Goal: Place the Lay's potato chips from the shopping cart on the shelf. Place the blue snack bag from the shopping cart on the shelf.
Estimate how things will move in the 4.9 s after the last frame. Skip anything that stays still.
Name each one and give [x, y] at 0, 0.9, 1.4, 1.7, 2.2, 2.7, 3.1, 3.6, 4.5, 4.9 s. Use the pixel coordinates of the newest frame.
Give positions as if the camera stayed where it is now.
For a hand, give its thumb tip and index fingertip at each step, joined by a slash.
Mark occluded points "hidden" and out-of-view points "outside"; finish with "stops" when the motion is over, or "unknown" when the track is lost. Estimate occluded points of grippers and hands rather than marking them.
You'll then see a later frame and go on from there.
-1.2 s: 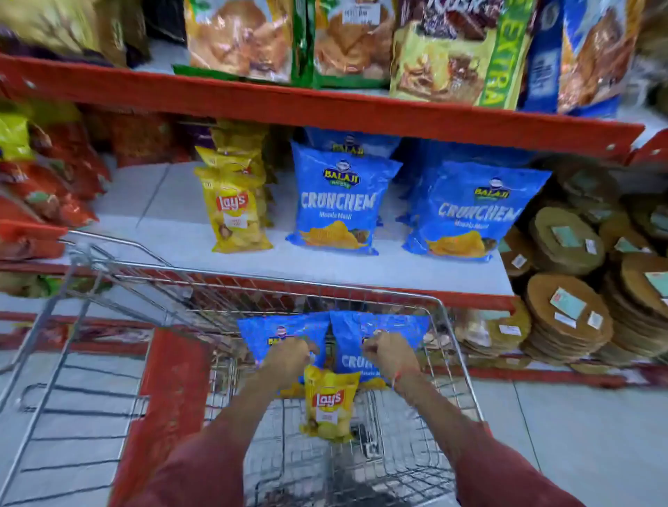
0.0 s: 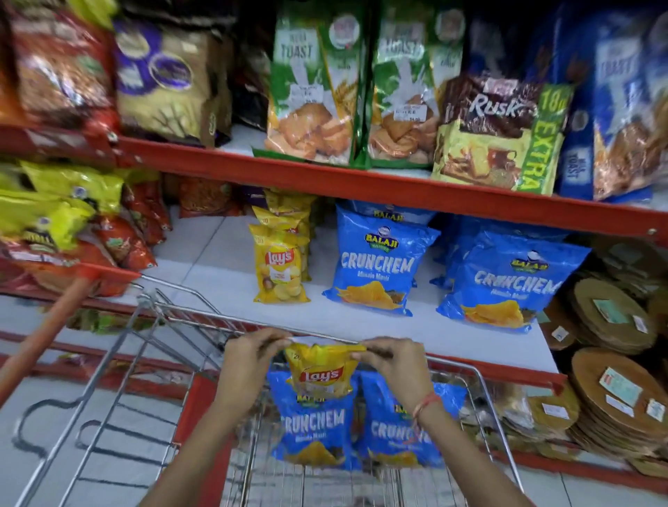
yellow Lay's chips bag: [322, 373] [302, 293] stops
blue Balaji Crunchem bag: [313, 420] [313, 420] [313, 420] [311, 405] [308, 408] [303, 415] [310, 386] [407, 297] stops
left hand: [285, 344]/[288, 342] [272, 267]/[270, 260] [263, 355]/[261, 353] unknown
right hand: [356, 356]/[359, 350] [325, 264]/[328, 261] [349, 372]/[346, 378] [348, 392]/[349, 407] [351, 379]/[355, 378] [352, 396]/[358, 399] [374, 357]/[377, 363] [470, 255]/[478, 253] [458, 370]/[458, 376] [453, 398]/[450, 403]

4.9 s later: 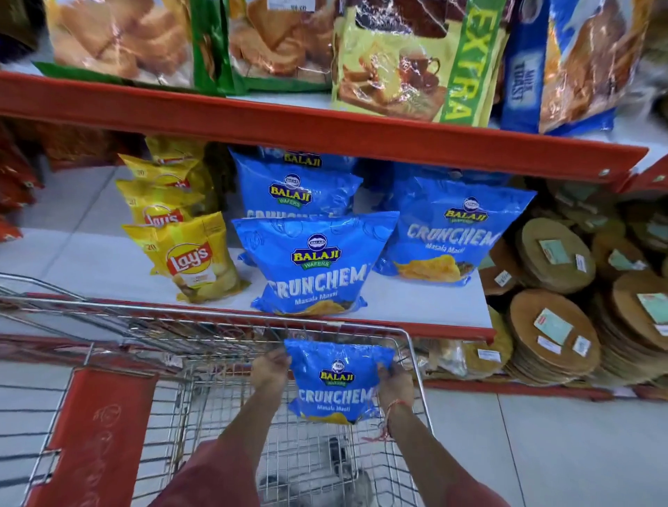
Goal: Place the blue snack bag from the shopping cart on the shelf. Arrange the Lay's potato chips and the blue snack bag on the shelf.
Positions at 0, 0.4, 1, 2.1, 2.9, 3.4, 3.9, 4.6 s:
yellow Lay's chips bag: [191, 258] [191, 258] [191, 258] [191, 258] [158, 262] [134, 262] stops
blue Balaji Crunchem bag: [314, 266] [314, 266] [314, 266] [314, 266] [314, 266] [314, 266] [317, 274] [278, 272]
blue Balaji Crunchem bag: [336, 383] [326, 390] [380, 324] [470, 282] stops
right hand: [381, 362]/[381, 365] [381, 377]/[380, 376] [474, 295]/[472, 288] [472, 202]/[499, 178] [198, 214]/[198, 207] [211, 224]/[229, 199] [358, 224]/[359, 211] [327, 219]/[331, 201]

